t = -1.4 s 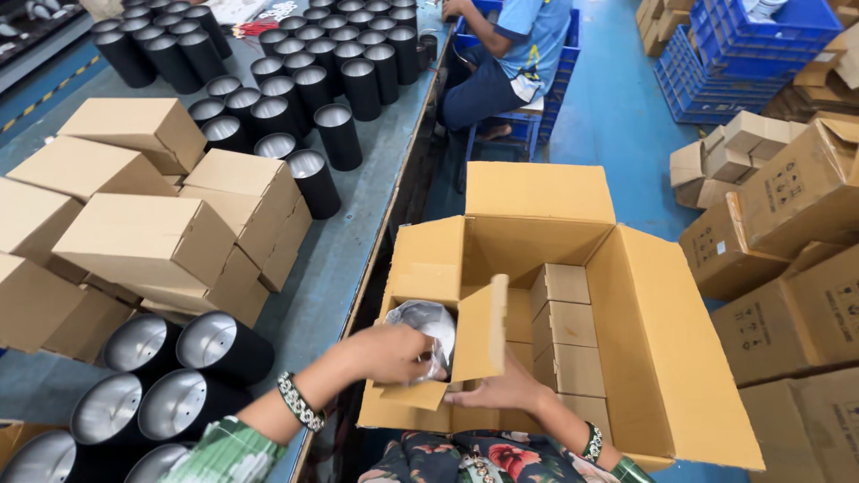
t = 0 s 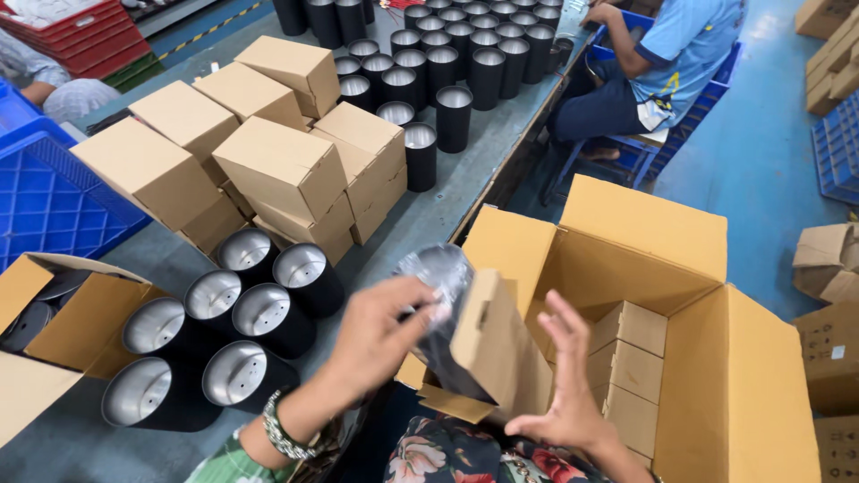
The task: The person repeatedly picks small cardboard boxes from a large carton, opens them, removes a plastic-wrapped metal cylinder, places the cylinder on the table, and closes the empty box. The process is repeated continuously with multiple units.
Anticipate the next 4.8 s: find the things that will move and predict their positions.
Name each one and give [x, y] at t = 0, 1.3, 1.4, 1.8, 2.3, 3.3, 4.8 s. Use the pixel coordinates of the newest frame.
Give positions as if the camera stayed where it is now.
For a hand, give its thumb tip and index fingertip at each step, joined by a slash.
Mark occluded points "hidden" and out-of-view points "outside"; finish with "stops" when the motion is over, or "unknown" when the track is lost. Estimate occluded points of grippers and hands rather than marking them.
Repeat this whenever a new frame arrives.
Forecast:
small brown cardboard box: [497, 356] [541, 389] [541, 390] [543, 375] [539, 381] [526, 380] [484, 373]
black metal cylinder: [443, 309] [435, 254] [405, 256] [306, 263] [327, 307] stops
clear plastic bag: [436, 295] [441, 259] [427, 267] [444, 283] [469, 289] [510, 400] hidden
left hand: [435, 312]/[434, 299] [365, 237]/[362, 220] [336, 232]/[336, 217] [297, 263]/[294, 256] [372, 328]/[341, 279] [520, 378]/[526, 378] [472, 345]/[478, 331]
right hand: [496, 426]/[542, 310] [535, 313]/[528, 308] [530, 315]/[523, 315] [537, 298]/[532, 303] [540, 304]/[536, 307] [621, 349]/[600, 350] [475, 418]/[479, 340]

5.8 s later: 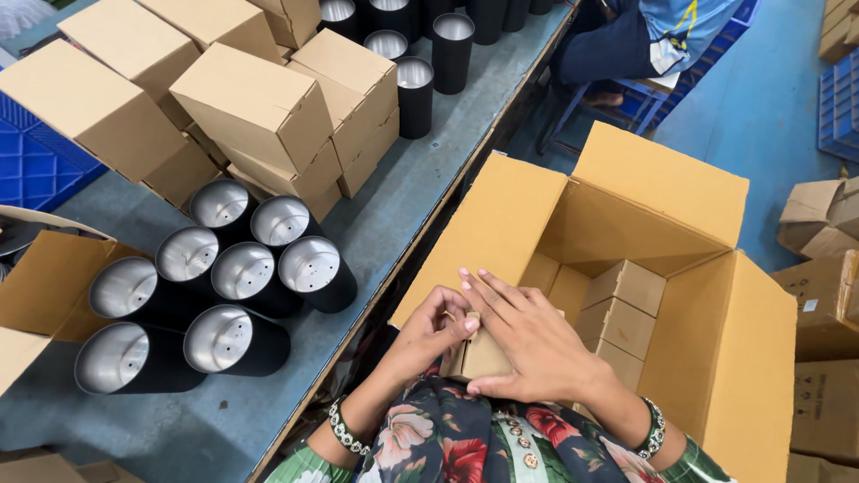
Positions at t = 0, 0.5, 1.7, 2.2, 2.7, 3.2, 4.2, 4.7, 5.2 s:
small brown cardboard box: [481, 349] [482, 351] [471, 343] [343, 36] [304, 61] stops
small brown cardboard box: [619, 327] [619, 327] [619, 327] [619, 327] [619, 327] [619, 327] [603, 306] [521, 296] [512, 305]
left hand: [471, 323]/[466, 313] [483, 336]/[463, 320] [438, 313]/[440, 302] [396, 324]/[386, 293] [399, 334]/[385, 297] [382, 338]/[374, 301] [386, 338]/[377, 302] [432, 406]/[445, 370] outside
right hand: [468, 392]/[467, 284] [474, 392]/[472, 278] [479, 391]/[462, 298] [376, 85]/[419, 41] [425, 141]/[455, 106] [590, 335]/[646, 342] [590, 300]/[655, 306] [534, 311]/[580, 246] [509, 324]/[547, 247]

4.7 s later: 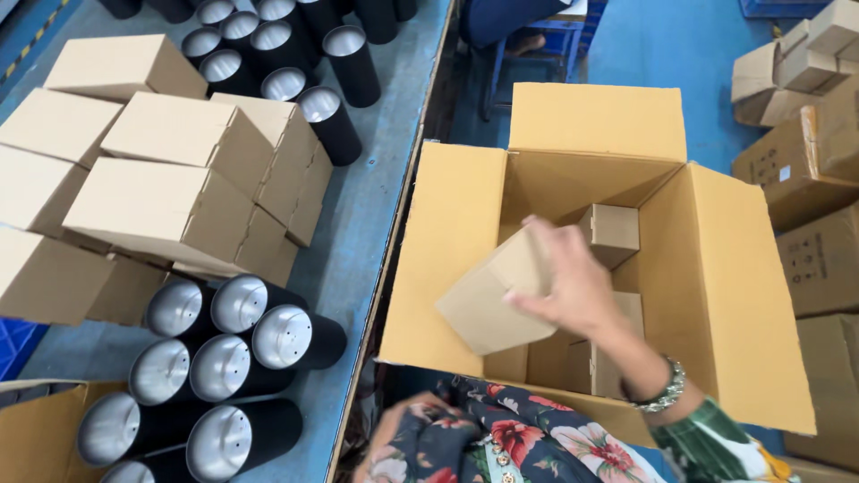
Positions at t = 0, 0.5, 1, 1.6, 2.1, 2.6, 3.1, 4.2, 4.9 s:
small brown cardboard box: [499, 293] [490, 310] [490, 309] [491, 312] [494, 320] [497, 327] [500, 320] [504, 317] [501, 312]
left hand: [449, 435]/[452, 392] outside outside [427, 431]/[433, 403] [491, 356]/[493, 327] [500, 355]/[475, 335] [485, 348]/[465, 316] [477, 348]/[471, 332] [471, 330]/[461, 325]
right hand: [518, 301]/[540, 222] [498, 324]/[507, 236] [499, 321]/[509, 234] [499, 321]/[482, 268] [528, 371]/[468, 267] [511, 368]/[485, 266] [519, 372]/[473, 307] [526, 378]/[504, 328] [516, 344]/[497, 296]

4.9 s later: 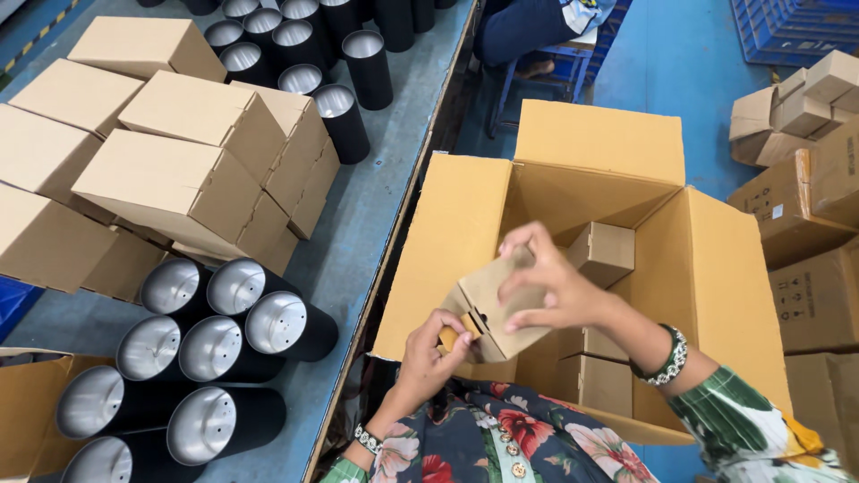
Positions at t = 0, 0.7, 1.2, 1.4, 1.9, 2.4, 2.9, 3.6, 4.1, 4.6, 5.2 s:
small brown cardboard box: [494, 311] [486, 313] [503, 317] [502, 304] [478, 311] [468, 308] [469, 314] [478, 315] [468, 313] [462, 311] [472, 307]
black metal cylinder: hidden hidden hidden hidden hidden hidden [473, 313] [473, 313] [464, 295] [462, 304] [474, 307]
clear plastic bag: hidden hidden hidden hidden hidden hidden [476, 316] [476, 316] [467, 295] [464, 307] [477, 308]
left hand: [463, 331]/[453, 326] [465, 315]/[467, 314] [470, 320]/[470, 322] [444, 308]/[447, 312] [419, 306]/[427, 311] [448, 334]/[431, 305] [459, 398]/[448, 382] [486, 234]/[485, 231] [507, 341]/[486, 317] [463, 309]/[474, 305] [485, 298]/[482, 223]
right hand: [507, 343]/[491, 296] [464, 314]/[464, 267] [503, 259]/[524, 258] [571, 200]/[576, 207] [536, 287]/[535, 264] [497, 361]/[505, 257] [509, 356]/[514, 262] [508, 361]/[521, 273] [507, 359]/[506, 270] [498, 356]/[500, 267] [506, 355]/[508, 268]

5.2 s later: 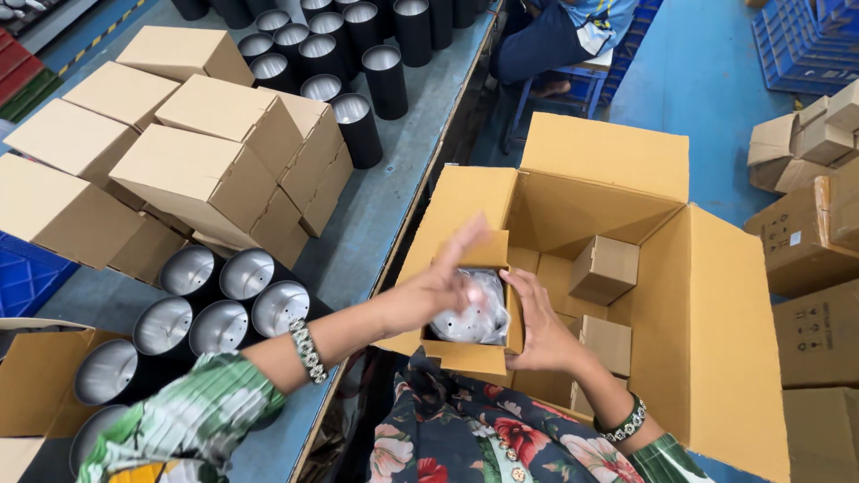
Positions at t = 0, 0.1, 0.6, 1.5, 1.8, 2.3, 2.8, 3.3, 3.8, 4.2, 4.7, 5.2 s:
small brown cardboard box: [467, 309] [465, 311] [469, 306] [476, 309] [489, 328] [479, 316] [495, 305] [488, 311] [478, 317] [475, 314] [466, 317] [474, 321]
black metal cylinder: [468, 309] [465, 308] [475, 304] [466, 298] [462, 279] [308, 263] [291, 370] [272, 368] stops
clear plastic bag: [471, 310] [469, 309] [480, 306] [470, 297] [468, 281] [475, 304] [483, 302] [471, 319] [478, 326] [460, 324] hidden hidden
left hand: [475, 296]/[477, 225] [457, 267]/[458, 191] [462, 336]/[470, 309] [492, 330]/[480, 320] [478, 327]/[464, 317] [283, 356]/[255, 339] [315, 378]/[306, 379] [425, 372]/[411, 294] [461, 315]/[468, 308] [468, 355]/[458, 291] [458, 321]/[460, 312] [441, 331]/[422, 296]
right hand: [498, 358]/[504, 272] [499, 359]/[504, 273] [499, 358]/[501, 271] [503, 327]/[480, 257] [502, 319]/[495, 243] [502, 319]/[491, 296] [500, 329]/[498, 308] [492, 348]/[495, 316] [476, 359]/[512, 258] [479, 364]/[484, 292] [546, 335]/[585, 259] [465, 365]/[450, 313]

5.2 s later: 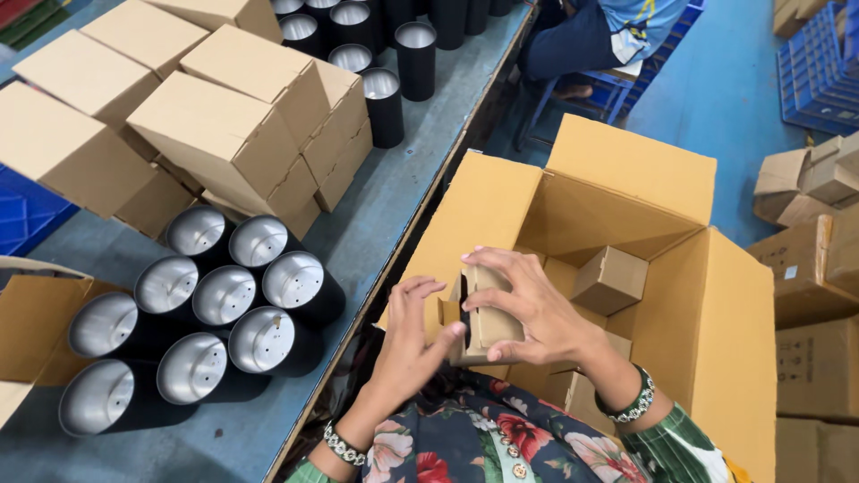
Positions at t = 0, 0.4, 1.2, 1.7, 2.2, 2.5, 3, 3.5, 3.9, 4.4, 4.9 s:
small brown cardboard box: [483, 317] [480, 324] [486, 327] [495, 324] [444, 68] [331, 36] [296, 46] stops
large open cardboard carton: [604, 295] [604, 295] [604, 295] [604, 295] [604, 295] [604, 295] [604, 295] [604, 295] [604, 295] [626, 273] [613, 291]
left hand: [457, 325]/[441, 286] [448, 325]/[447, 302] [455, 309]/[451, 305] [465, 307]/[464, 301] [389, 303]/[384, 300] [388, 306]/[380, 288] [389, 326]/[381, 302] [355, 317]/[354, 312] [445, 360]/[409, 310] [479, 333]/[465, 309] [437, 231]/[432, 234]
right hand: [481, 361]/[469, 307] [472, 362]/[455, 285] [475, 378]/[458, 280] [483, 374]/[459, 279] [436, 110]/[498, 30] [296, 38]/outside [459, 117]/[471, 99] [590, 304]/[619, 272] [595, 293]/[612, 240] [590, 296]/[604, 245] [586, 308]/[610, 255]

